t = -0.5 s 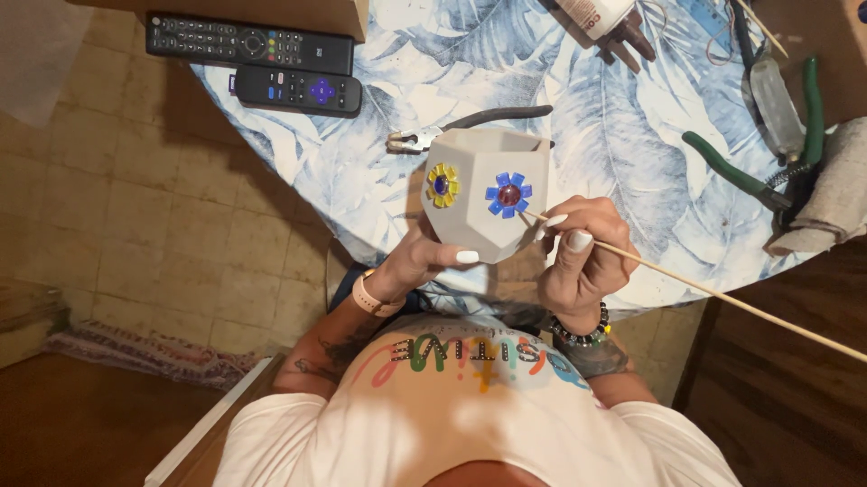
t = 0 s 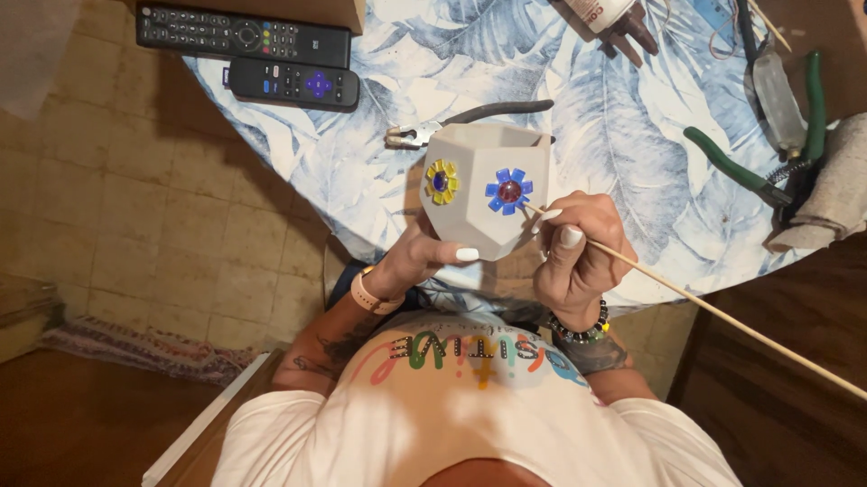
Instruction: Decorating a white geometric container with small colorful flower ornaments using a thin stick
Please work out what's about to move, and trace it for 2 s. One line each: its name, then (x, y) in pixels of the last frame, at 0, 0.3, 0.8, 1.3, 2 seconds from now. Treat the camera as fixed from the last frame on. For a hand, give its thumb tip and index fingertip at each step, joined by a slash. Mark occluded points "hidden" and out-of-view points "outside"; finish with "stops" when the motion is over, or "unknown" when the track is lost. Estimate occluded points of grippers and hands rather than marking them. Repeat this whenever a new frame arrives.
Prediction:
long thin wooden stick: (696, 299) (694, 300) (704, 260) (685, 272) (675, 284)
right hand: (576, 228)/(552, 222) (574, 226)/(550, 221) (609, 221)/(575, 217) (567, 208)/(544, 201) (543, 205)/(524, 199)

